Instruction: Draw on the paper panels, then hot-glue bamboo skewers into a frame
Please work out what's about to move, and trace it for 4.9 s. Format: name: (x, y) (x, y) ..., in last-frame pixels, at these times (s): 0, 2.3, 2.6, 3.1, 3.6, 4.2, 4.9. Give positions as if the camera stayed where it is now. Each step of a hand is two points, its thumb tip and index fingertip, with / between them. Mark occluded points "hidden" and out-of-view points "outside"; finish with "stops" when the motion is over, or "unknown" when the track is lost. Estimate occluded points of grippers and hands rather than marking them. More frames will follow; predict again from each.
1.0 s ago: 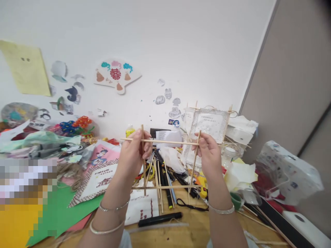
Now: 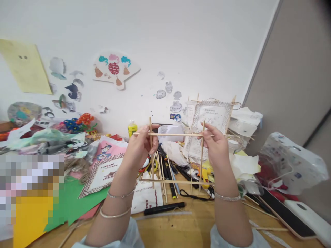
bamboo skewer frame: (177, 158) (182, 149) (179, 143) (174, 147) (174, 148) (175, 151) (178, 150)
left hand: (150, 125)/(159, 126) (151, 133)/(157, 132) (160, 127)/(164, 128) (154, 126)/(159, 125) (154, 124)/(160, 123) (158, 125)/(164, 124) (159, 123)/(163, 122)
right hand: (204, 131)/(203, 124) (209, 129)/(203, 124) (203, 130)/(200, 126) (201, 132)/(200, 125) (200, 130)/(199, 125) (196, 132)/(195, 126) (203, 129)/(201, 124)

